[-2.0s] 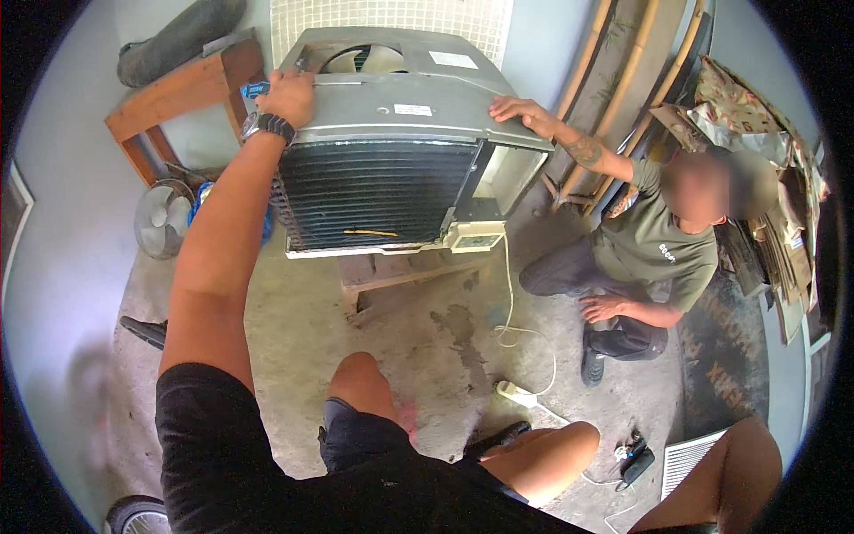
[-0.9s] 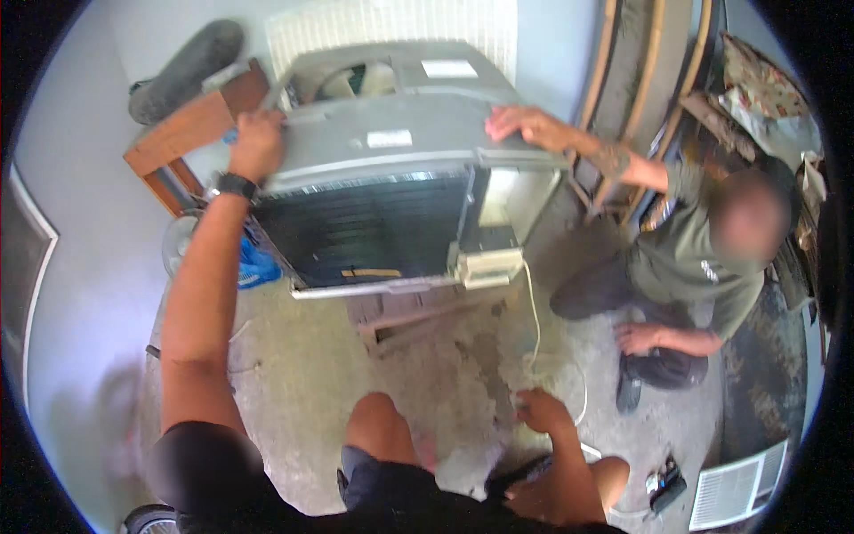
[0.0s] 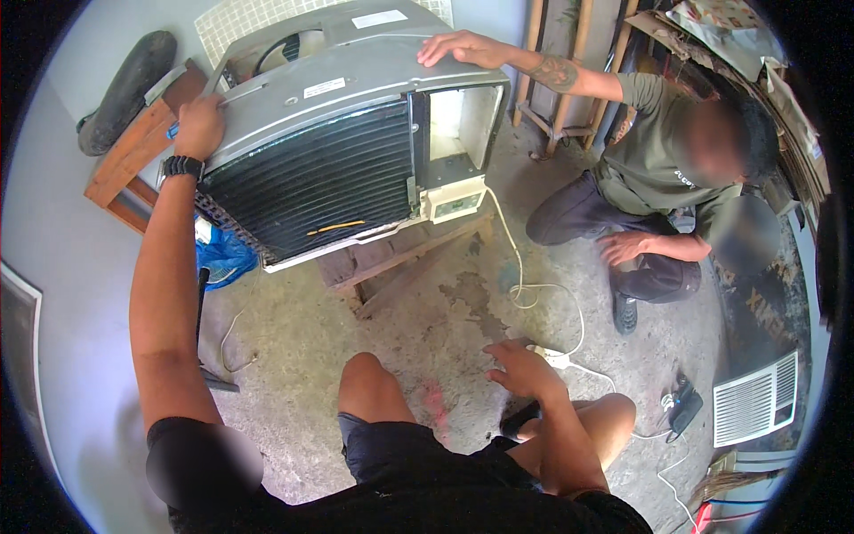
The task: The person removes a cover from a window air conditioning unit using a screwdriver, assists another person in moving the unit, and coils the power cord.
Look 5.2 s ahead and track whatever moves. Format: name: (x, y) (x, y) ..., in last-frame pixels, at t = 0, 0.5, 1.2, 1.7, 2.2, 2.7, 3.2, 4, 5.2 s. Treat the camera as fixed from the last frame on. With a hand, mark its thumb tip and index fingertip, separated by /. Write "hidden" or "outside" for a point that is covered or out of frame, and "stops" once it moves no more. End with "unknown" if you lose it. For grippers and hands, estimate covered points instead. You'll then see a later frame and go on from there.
blue-handled screwdriver: (192, 119) (193, 121) (207, 130) (218, 138) (218, 139) (214, 141) (213, 145) stops
left hand: (217, 108)/(220, 102) (217, 111)/(220, 104) (222, 131)/(220, 116) (237, 138)/(235, 120) (235, 141)/(233, 120) (233, 144)/(231, 122) (234, 147)/(231, 123) stops
right hand: (491, 375)/(488, 349) (486, 372)/(484, 347) (517, 383)/(517, 373) (538, 420)/(543, 410) (384, 76)/(372, 57) (384, 93)/(371, 76) (383, 98)/(370, 76) (384, 101)/(374, 80) (387, 108)/(376, 85)

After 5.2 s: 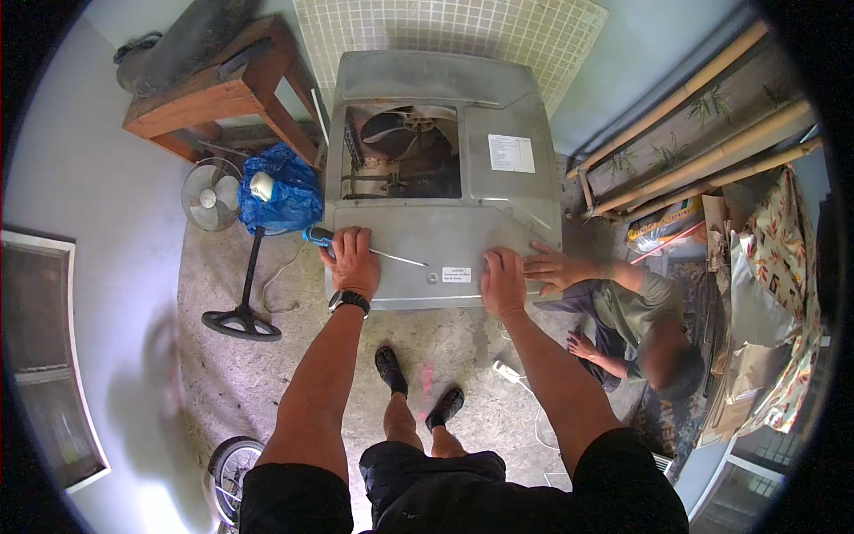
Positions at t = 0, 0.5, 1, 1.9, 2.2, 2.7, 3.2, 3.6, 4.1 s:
blue-handled screwdriver: (348, 246) (349, 246) (348, 245) (348, 243) (354, 249) (361, 256) stops
left hand: (368, 254)/(366, 230) (369, 255)/(366, 230) (368, 253)/(365, 231) (368, 249)/(365, 230) (377, 256)/(377, 236) (383, 264)/(383, 245) (386, 268)/(389, 253) stops
right hand: (486, 274)/(487, 253) (486, 274)/(487, 254) (486, 275)/(488, 253) (488, 273)/(489, 251) (495, 277)/(494, 253) (446, 230)/(444, 207) (414, 192)/(419, 173) (408, 187)/(422, 177) (406, 184)/(419, 177)

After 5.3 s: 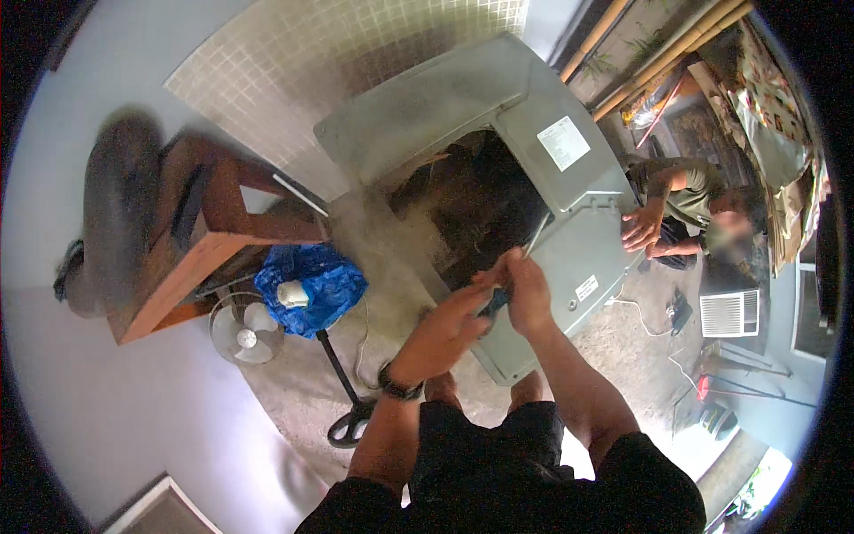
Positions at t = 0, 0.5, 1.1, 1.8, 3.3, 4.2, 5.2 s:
blue-handled screwdriver: (507, 280) (557, 251) stops
left hand: (475, 317)/(472, 299) (426, 220)/(426, 220) (448, 176)/(458, 180) (451, 176)/(447, 181) stops
right hand: (512, 251)/(492, 258) (538, 240)/(541, 224) stops

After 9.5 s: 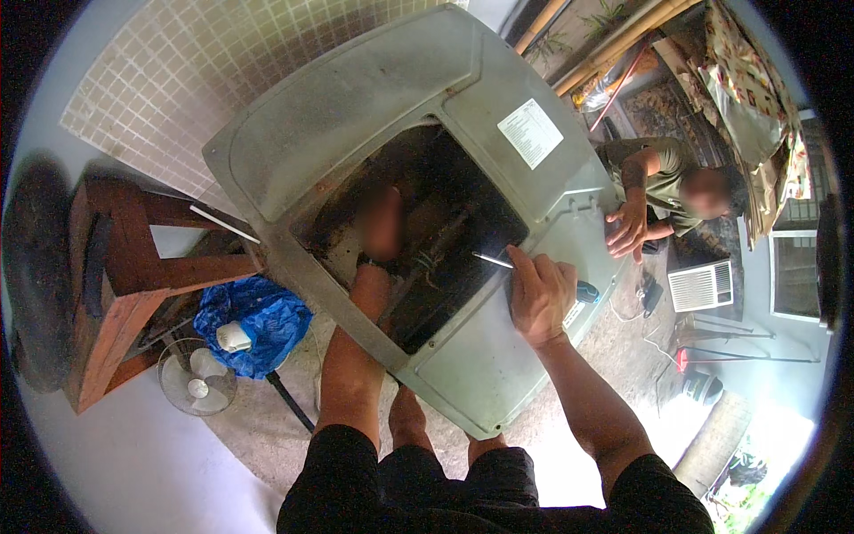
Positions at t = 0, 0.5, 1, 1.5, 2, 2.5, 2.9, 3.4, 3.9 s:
blue-handled screwdriver: (539, 275) (540, 276) (540, 277) (542, 278) (612, 291) (609, 312) (603, 314) (598, 369) (609, 401)
left hand: (393, 187)/(398, 192) (396, 187)/(393, 192) (386, 224)/(386, 218) (337, 341)/(329, 321) (357, 318)/(313, 304) (350, 311)/(308, 297) (351, 308)/(305, 296) (327, 303)/(283, 298) (470, 393)/(444, 376)

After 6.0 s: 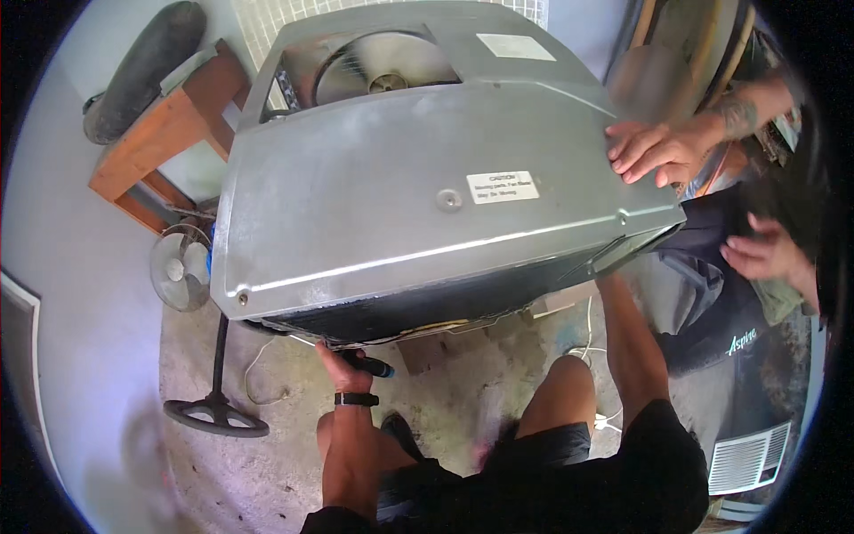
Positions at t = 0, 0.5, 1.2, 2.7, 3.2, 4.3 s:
blue-handled screwdriver: (350, 356) (333, 339) (321, 331) (440, 493) (465, 272) (513, 109)
gray window air conditioner: (434, 187) (417, 201) (410, 182) (422, 133) stops
left hand: (316, 339)/(333, 332) (300, 326)/(320, 313) (286, 318)/(306, 299) (411, 446)/(483, 461) (489, 252)/(529, 300) (386, 108)/(383, 126)
right hand: (614, 220)/(605, 212) (621, 214)/(611, 204) (608, 236)/(597, 227) outside/(524, 461) (479, 400)/(509, 327) (501, 122)/(524, 129)

